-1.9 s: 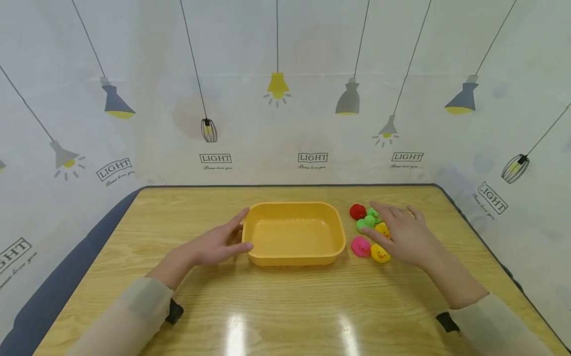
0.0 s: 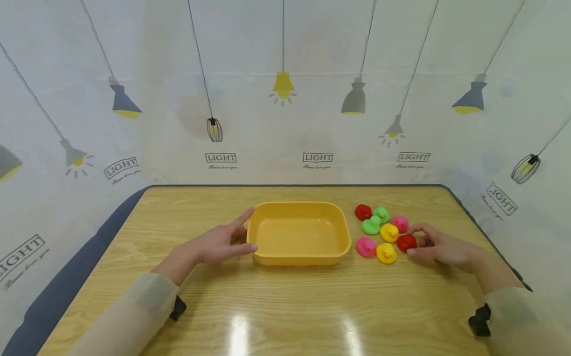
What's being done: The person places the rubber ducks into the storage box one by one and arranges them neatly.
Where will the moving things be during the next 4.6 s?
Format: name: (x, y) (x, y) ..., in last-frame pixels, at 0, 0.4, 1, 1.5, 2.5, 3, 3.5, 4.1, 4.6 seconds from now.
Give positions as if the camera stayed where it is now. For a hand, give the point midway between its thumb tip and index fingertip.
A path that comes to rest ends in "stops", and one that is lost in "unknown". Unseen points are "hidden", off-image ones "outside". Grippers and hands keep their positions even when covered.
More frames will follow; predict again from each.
red rubber duck: (407, 243) (407, 243) (406, 243) (406, 243) (338, 216) (302, 217) (279, 224) (273, 229) (268, 228)
right hand: (402, 238) (401, 239) (400, 240) (402, 239) (339, 217) (303, 216) (282, 221) (276, 226) (273, 224)

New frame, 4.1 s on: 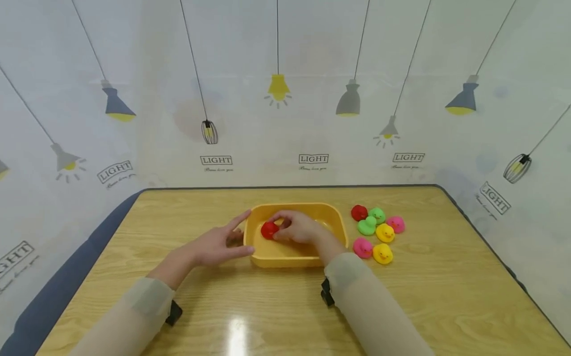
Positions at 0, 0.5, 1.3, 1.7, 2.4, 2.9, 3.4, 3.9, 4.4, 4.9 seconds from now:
right hand: (273, 228) (269, 225) (271, 226) (269, 227) (268, 227) (268, 227) (268, 224) (278, 209) (332, 208) (383, 228)

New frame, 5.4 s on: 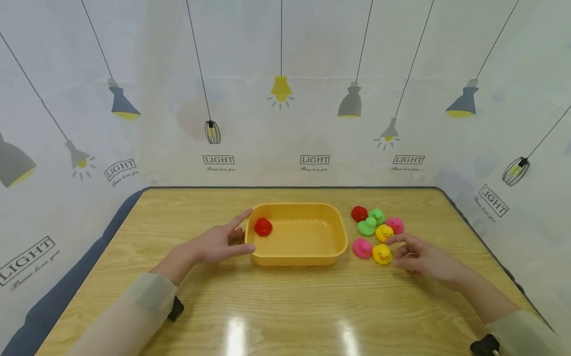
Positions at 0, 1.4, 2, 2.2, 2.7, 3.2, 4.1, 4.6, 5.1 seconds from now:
yellow rubber duck: (382, 254) (383, 255) (383, 254) (383, 254) (383, 253) (379, 241) (318, 216) (294, 219) (279, 223)
right hand: (384, 248) (378, 252) (380, 251) (380, 251) (380, 251) (377, 239) (320, 217) (296, 217) (282, 220)

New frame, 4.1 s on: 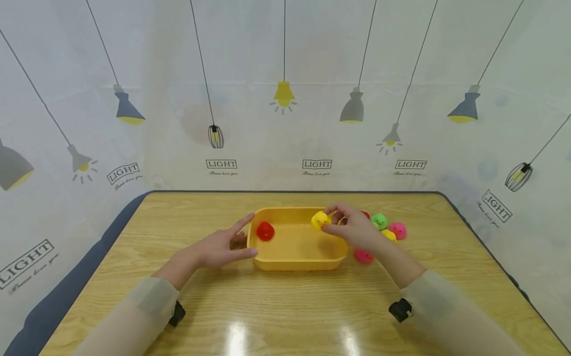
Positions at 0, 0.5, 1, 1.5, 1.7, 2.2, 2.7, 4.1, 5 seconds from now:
yellow rubber duck: (320, 221) (297, 223) (281, 226) stops
right hand: (322, 221) (299, 221) (285, 224) (285, 229) (285, 229) (285, 229) (285, 229) (304, 224) (371, 246)

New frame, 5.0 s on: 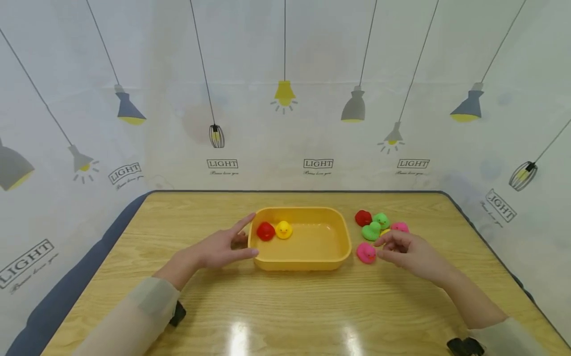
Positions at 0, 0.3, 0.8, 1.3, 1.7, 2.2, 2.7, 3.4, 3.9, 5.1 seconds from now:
pink rubber duck: (400, 228) (400, 228) (400, 228) (400, 228) (400, 229) (399, 229) (400, 228) (384, 212) (347, 216) (301, 223)
right hand: (372, 245) (395, 242) (401, 222) (393, 223) (397, 221) (394, 226) (396, 226) (380, 212) (347, 216) (302, 221)

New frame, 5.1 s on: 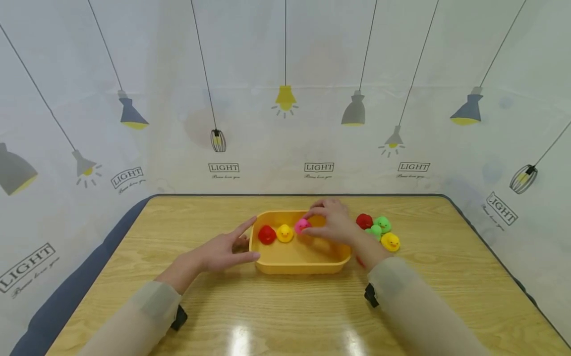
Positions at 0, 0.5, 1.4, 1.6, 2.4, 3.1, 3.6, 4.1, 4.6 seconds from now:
right hand: (303, 225) (303, 231) (302, 231) (302, 231) (303, 230) (303, 222) (339, 211) (392, 234) (400, 239)

